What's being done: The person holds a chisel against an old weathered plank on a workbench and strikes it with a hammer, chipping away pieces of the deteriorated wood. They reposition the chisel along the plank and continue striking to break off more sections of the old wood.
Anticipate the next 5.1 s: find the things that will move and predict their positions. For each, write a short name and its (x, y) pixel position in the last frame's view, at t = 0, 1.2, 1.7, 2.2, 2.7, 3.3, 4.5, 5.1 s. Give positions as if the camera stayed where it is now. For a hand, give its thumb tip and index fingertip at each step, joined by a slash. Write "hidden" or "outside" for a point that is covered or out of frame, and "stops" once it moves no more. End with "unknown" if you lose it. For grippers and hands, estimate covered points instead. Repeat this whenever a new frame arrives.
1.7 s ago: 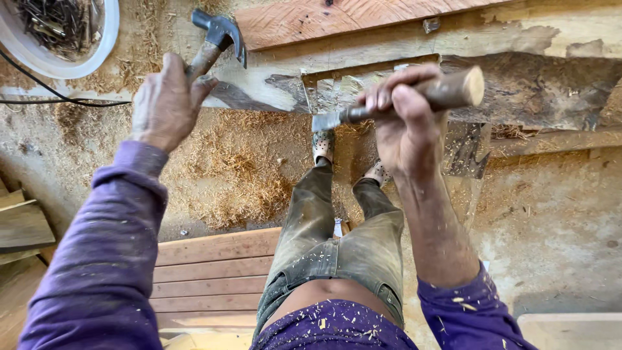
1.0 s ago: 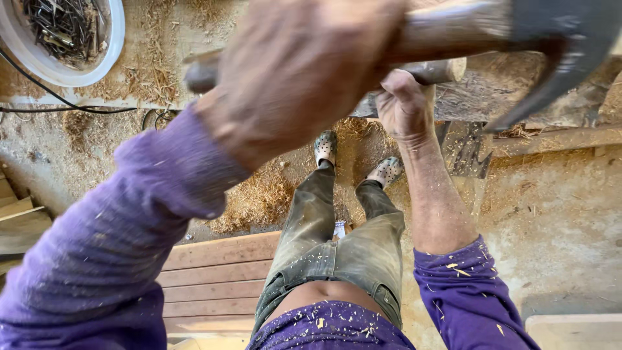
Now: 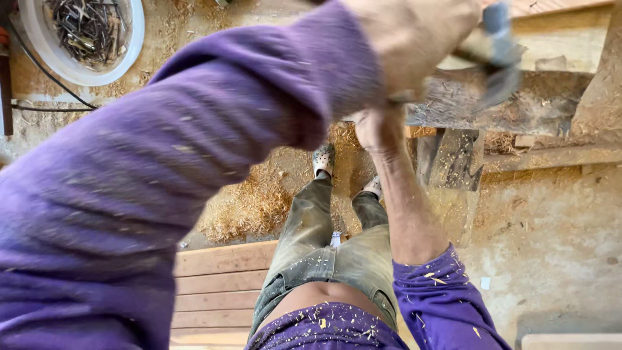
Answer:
claw hammer with wooden handle: (466, 44) hidden (487, 70) (540, 5) (289, 41) (197, 73) (234, 123) (168, 135)
wood chisel with wooden handle: (400, 95) (424, 71) (402, 73) (379, 76) (355, 85) hidden (353, 84) (307, 83)
right hand: (361, 85)/(365, 80) (390, 69)/(391, 60) (383, 55)/(383, 49) (345, 83)/(350, 69) (322, 94)/(326, 88) (290, 96)/(295, 89) (325, 91)/(333, 90) (280, 96)/(289, 92)

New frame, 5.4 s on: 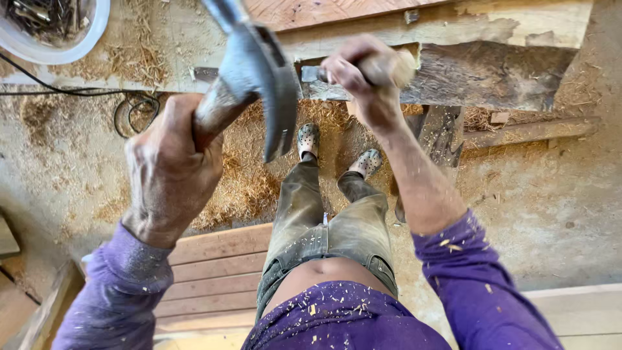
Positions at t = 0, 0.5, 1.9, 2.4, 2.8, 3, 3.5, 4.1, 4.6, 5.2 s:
claw hammer with wooden handle: (228, 97) (212, 115) (188, 123) (243, 119) (236, 149) (241, 160) (244, 141) (201, 62) (213, 57) (197, 71)
wood chisel with wooden handle: (358, 71) (326, 63) (317, 66) (360, 92) (350, 59) (341, 73) (391, 89) (376, 175) (398, 272) (424, 255)
left hand: (209, 125)/(200, 113) (220, 142)/(206, 138) (222, 133)/(207, 130) (231, 142)/(218, 129) (253, 173)/(240, 174) (255, 182)/(245, 177) (255, 165)/(243, 161) (226, 97)/(202, 79) (242, 95)/(208, 67) (315, 202)/(308, 185)
right hand: (325, 60)/(328, 64) (291, 71)/(303, 70) (289, 73)/(296, 74) (338, 86)/(343, 88) (331, 56)/(333, 47) (320, 78)/(320, 73) (364, 80)/(374, 80) (345, 170)/(352, 163) (385, 245)/(390, 258) (416, 225)/(420, 233)

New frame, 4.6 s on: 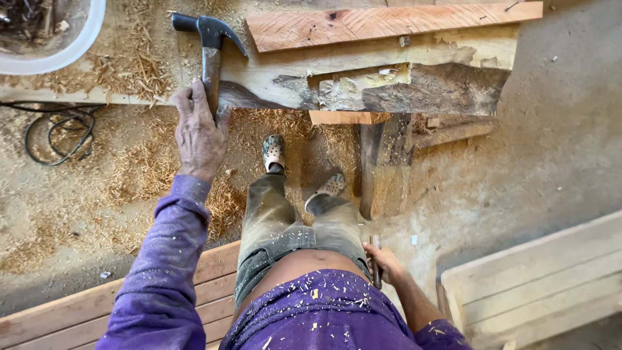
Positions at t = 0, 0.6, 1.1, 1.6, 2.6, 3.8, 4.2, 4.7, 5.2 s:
claw hammer with wooden handle: (211, 70) (197, 84) (197, 84) (197, 84) (197, 84) (197, 84) (197, 84) (197, 84) (199, 72)
wood chisel with wooden handle: (376, 264) (394, 246) (394, 246) (402, 237) (404, 243) (408, 264) (390, 260) (414, 238) (452, 142)
left hand: (229, 108)/(195, 80) (297, 209)/(287, 194) (264, 233)/(254, 230) (267, 217)/(260, 212) (284, 184)/(278, 184) (361, 48)/(356, 54) (288, 172)/(281, 168) (259, 209)/(252, 211) (200, 88)/(190, 89)
right hand: (362, 242)/(366, 253) (384, 220)/(387, 227) (387, 227)/(390, 234) (397, 215)/(399, 220) (400, 221)/(401, 227) (408, 241)/(407, 246) (383, 243)/(383, 250) (404, 218)/(408, 224) (441, 148)/(452, 141)

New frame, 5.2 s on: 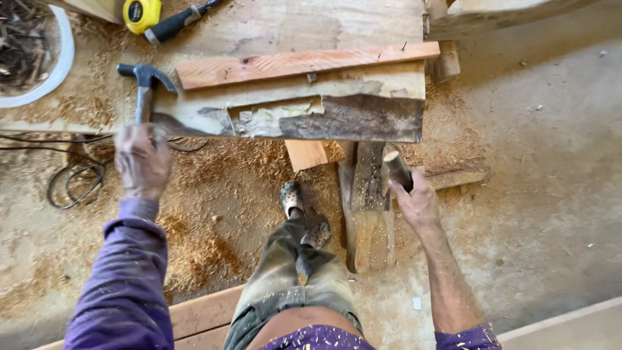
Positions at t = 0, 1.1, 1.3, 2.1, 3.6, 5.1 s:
claw hammer with wooden handle: (144, 112) (146, 111) (147, 111) (160, 121) (324, 255) (381, 222)
wood chisel with wooden handle: (402, 177) (396, 96) (397, 98) (395, 94) (397, 81) (339, 165)
left hand: (158, 130)/(151, 131) (167, 133)/(139, 119) (165, 131)/(141, 121) (163, 146)/(157, 149) (340, 255)/(333, 264) (387, 208)/(396, 217)
right hand: (391, 183)/(404, 177) (379, 99)/(395, 74) (381, 102)/(397, 77) (379, 100)/(394, 76) (383, 89)/(394, 68) (353, 181)/(338, 178)

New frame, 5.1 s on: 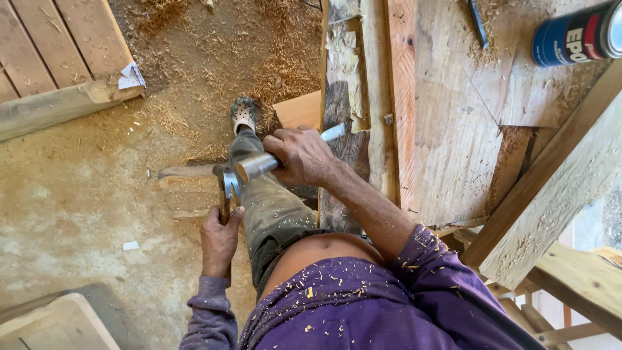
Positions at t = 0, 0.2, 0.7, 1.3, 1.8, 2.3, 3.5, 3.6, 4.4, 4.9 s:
claw hammer with wooden handle: (225, 202) (230, 204) (235, 204) (225, 202) (259, 164) (326, 150) (401, 121) (341, 129) (299, 131) (278, 130)
wood chisel with wooden handle: (290, 153) (290, 150) (293, 157) (297, 155) (398, 115) (395, 119) (381, 121) (381, 121) (382, 122) (359, 113)
left hand: (241, 208)/(232, 218) (245, 210)/(237, 221) (250, 209)/(242, 214) (245, 199)/(234, 207) (280, 175)/(265, 172) (336, 177)/(316, 160) (380, 125)/(370, 121) (340, 114)/(334, 114) (302, 154)/(304, 132) (290, 148)/(285, 134)
right hand: (272, 168)/(275, 152) (271, 163)/(268, 138) (274, 169)/(282, 153) (276, 163)/(282, 151) (389, 111)/(392, 95) (375, 113)/(376, 108) (356, 105)/(362, 91) (353, 112)/(358, 99) (360, 120)/(366, 114) (328, 121)/(337, 115)

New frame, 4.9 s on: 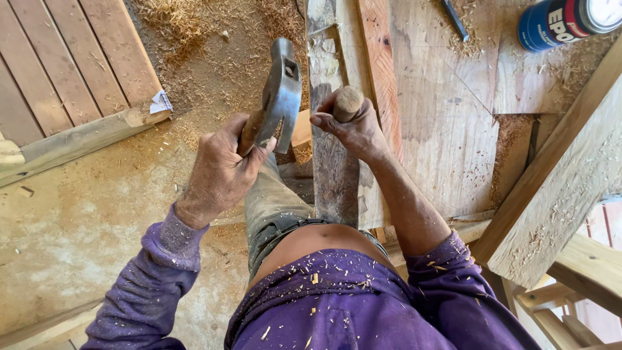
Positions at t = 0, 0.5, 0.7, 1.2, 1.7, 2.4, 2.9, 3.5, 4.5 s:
claw hammer with wooden handle: (259, 124) (260, 109) (199, 59) (231, 57) (238, 114) (133, 83) (325, 131) (261, 126) (213, 60)
wood chisel with wooden handle: (342, 110) (337, 98) (326, 84) (341, 100) (367, 115) (359, 115) (359, 103) (359, 89) (326, 68)
left hand: (270, 140)/(266, 128) (266, 120)/(266, 112) (243, 46)/(241, 44) (256, 69)/(246, 67) (258, 128)/(250, 127) (258, 75)/(253, 74) (320, 122)/(319, 118) (270, 150)/(260, 133) (246, 13)/(239, 25)
right hand: (314, 119)/(323, 113) (309, 111)/(316, 107) (300, 101)/(310, 101) (311, 99)/(322, 104) (340, 118)/(347, 116) (329, 120)/(337, 119) (330, 129)/(334, 114) (331, 93)/(337, 95) (301, 70)/(311, 73)

